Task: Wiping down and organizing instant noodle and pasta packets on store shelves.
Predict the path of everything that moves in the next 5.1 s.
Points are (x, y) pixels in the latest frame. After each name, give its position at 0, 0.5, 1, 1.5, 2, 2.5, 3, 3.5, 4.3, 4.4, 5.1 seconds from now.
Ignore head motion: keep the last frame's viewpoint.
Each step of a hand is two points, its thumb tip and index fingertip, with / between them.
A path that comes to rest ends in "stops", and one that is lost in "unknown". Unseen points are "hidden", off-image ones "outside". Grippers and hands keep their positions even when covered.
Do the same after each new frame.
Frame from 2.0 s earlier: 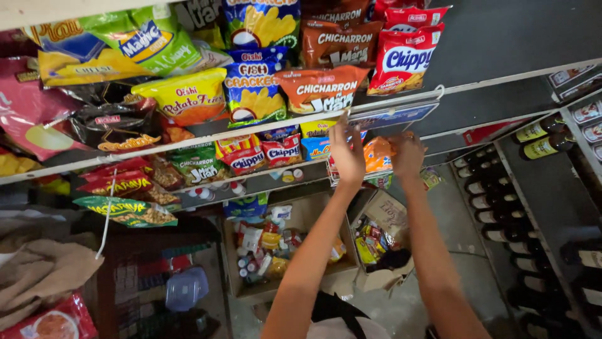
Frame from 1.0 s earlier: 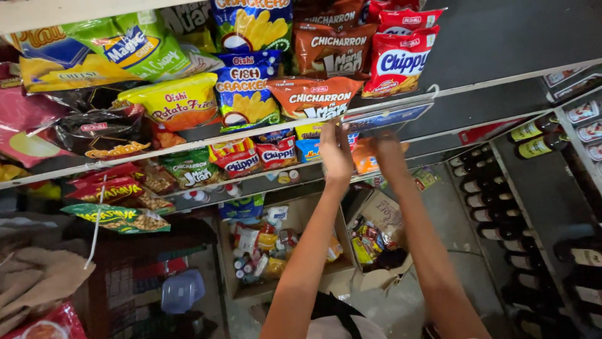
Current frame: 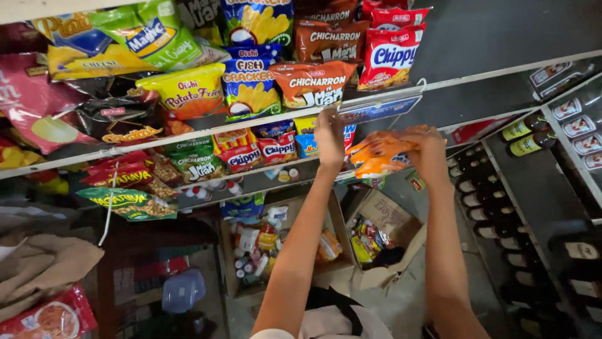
orange Wow Pasta carbonara packets: (382, 155) (337, 184) (193, 244) outside outside outside outside stops
beige wiping cloth: (45, 271) (45, 271) (45, 271) (45, 271) (45, 271) (45, 271) (49, 280) (57, 312) (87, 293) (87, 289) (117, 282)
red Wow Pasta spaghetti packet: (45, 319) (45, 319) (45, 319) (45, 319) (45, 319) (45, 319) (45, 319) (45, 319) (39, 311) (43, 306) (76, 267)
left hand: (338, 118)/(334, 112) (336, 242)/(303, 181) (193, 323)/(145, 317) outside outside outside outside outside outside outside outside
right hand: (411, 151)/(400, 136) (350, 186)/(338, 174) outside outside outside outside (18, 332)/(19, 322) outside/(5, 328) (60, 322)/(31, 316) (59, 317)/(33, 311) (91, 314)/(65, 285)

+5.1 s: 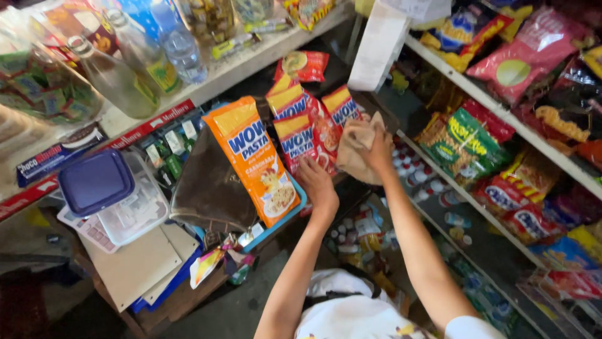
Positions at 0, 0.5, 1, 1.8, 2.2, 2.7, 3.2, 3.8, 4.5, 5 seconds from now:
beige wiping cloth: (362, 149) (370, 132) (367, 129) (452, 158) (548, 174) (515, 163) (531, 191) (542, 220) (515, 227) (493, 275)
red Wow Pasta spaghetti packet: (299, 151) (304, 151) (324, 149) (459, 216) (504, 210) (497, 236) (565, 149) (515, 144) (553, 184) outside
red Wow Pasta spaghetti packet: (347, 115) (369, 115) stops
left hand: (317, 168)/(307, 155) (314, 165)/(306, 151) (325, 161)/(297, 146) (412, 215)/(428, 192) (458, 208)/(464, 204) (461, 205)/(478, 215) (445, 149)/(482, 147) (417, 138)/(447, 129) (459, 175)/(488, 184) (506, 246)/(507, 242)
right hand: (355, 147)/(375, 122) (378, 134)/(378, 113) (366, 127)/(378, 110) (427, 156)/(443, 140) (522, 165)/(533, 162) (483, 185)/(515, 156) (493, 201)/(509, 188) (556, 229)/(551, 217) (501, 212)/(504, 195) (504, 260)/(489, 254)

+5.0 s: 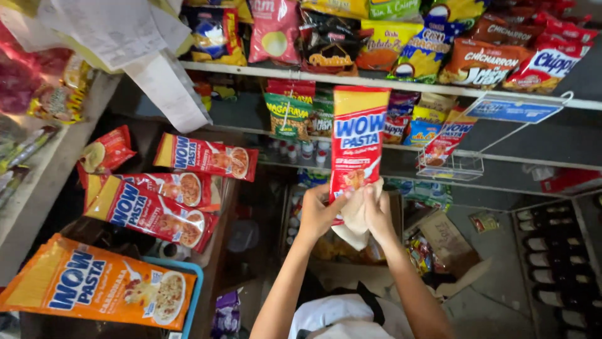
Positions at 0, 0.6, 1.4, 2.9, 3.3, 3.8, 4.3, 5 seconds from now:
beige wiping cloth: (357, 218) (358, 213) (339, 172) (353, 177) (373, 169) (315, 169) (298, 180) (305, 182)
red Wow Pasta spaghetti packet: (357, 151) (319, 175) (329, 209) (336, 159) (307, 182) (331, 224) (315, 181) (317, 224)
left hand: (348, 191)/(348, 185) (328, 190)/(330, 188) (327, 203)/(328, 198) (319, 198)/(314, 190) (293, 189)/(285, 168) (309, 202)/(317, 187) (297, 199)/(305, 184) (323, 209)/(322, 199)
right hand: (366, 190)/(358, 191) (363, 197)/(354, 192) (325, 164)/(341, 138) (340, 165)/(338, 157) (363, 187)/(366, 185) (301, 180)/(308, 154) (293, 204)/(291, 171) (306, 172)/(315, 168)

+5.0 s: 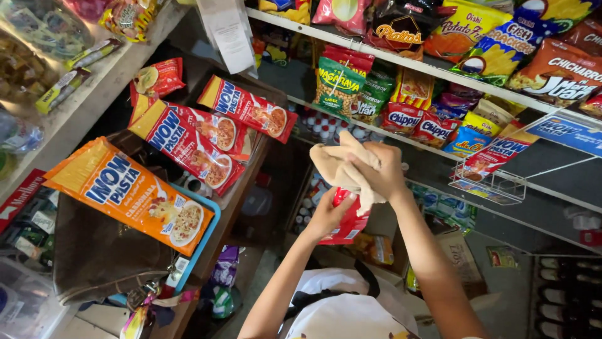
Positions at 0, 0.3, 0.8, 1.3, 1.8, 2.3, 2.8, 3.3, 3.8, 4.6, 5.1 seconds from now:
beige wiping cloth: (346, 168) (350, 173) (355, 185) (358, 181) (377, 164) (358, 196) (345, 219) (334, 164) (343, 163) (340, 175) (391, 152)
red Wow Pasta spaghetti packet: (345, 212) (342, 215) (335, 220) (330, 200) (347, 202) (338, 197) (327, 171) (295, 144) (313, 158) (292, 147) (312, 160)
left hand: (356, 199)/(357, 190) (351, 200)/(353, 185) (341, 200)/(342, 181) (331, 182)/(325, 159) (344, 199)/(347, 185) (339, 197)/(336, 192) (314, 159)/(320, 162) (318, 162)/(309, 143) (319, 176)/(338, 172) (283, 156)/(314, 140) (283, 158)/(312, 144)
right hand: (351, 158)/(360, 156) (346, 171)/(363, 155) (363, 179)/(382, 162) (343, 187)/(375, 154) (383, 154)/(388, 127) (353, 178)/(364, 165) (331, 207)/(338, 176) (337, 191)/(333, 173) (322, 172)/(327, 139) (333, 177)/(341, 153) (387, 170)/(402, 152)

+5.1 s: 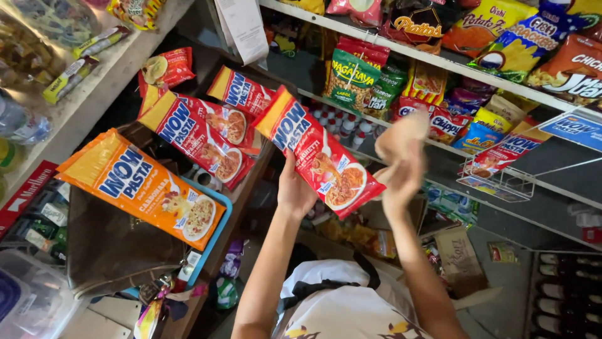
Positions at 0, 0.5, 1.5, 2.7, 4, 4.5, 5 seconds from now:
beige wiping cloth: (400, 146) (357, 125) (335, 142) (402, 155) (361, 158) (345, 124) (392, 152)
red Wow Pasta spaghetti packet: (318, 153) (328, 154) (297, 141) (340, 148) (337, 139) (369, 136) (350, 153)
left hand: (288, 150)/(318, 136) (334, 167)/(343, 155) (288, 150)/(314, 137) (330, 165)/(337, 151) (327, 159)/(333, 140) (365, 195)/(364, 163) (333, 168)/(339, 152)
right hand: (395, 164)/(411, 146) (336, 168)/(332, 141) (327, 169)/(335, 139) (364, 180)/(373, 154) (355, 157)/(364, 132) (369, 143)/(367, 135) (416, 140)/(402, 137)

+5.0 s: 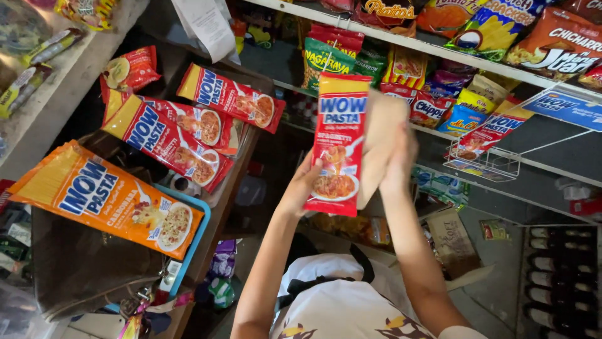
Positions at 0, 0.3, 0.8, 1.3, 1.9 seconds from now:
beige wiping cloth: (381, 141) (316, 165) (248, 88) (210, 118) (166, 152)
red Wow Pasta spaghetti packet: (339, 144) (327, 131) (254, 160) (159, 173) (323, 167)
left hand: (322, 161)/(327, 144) (306, 160)/(322, 149) (241, 188)/(245, 168) (160, 204)/(158, 187) (333, 180)/(332, 166)
right hand: (404, 127)/(390, 124) (319, 200)/(309, 176) (266, 84)/(273, 71) (177, 125)/(167, 146) (336, 179)/(344, 167)

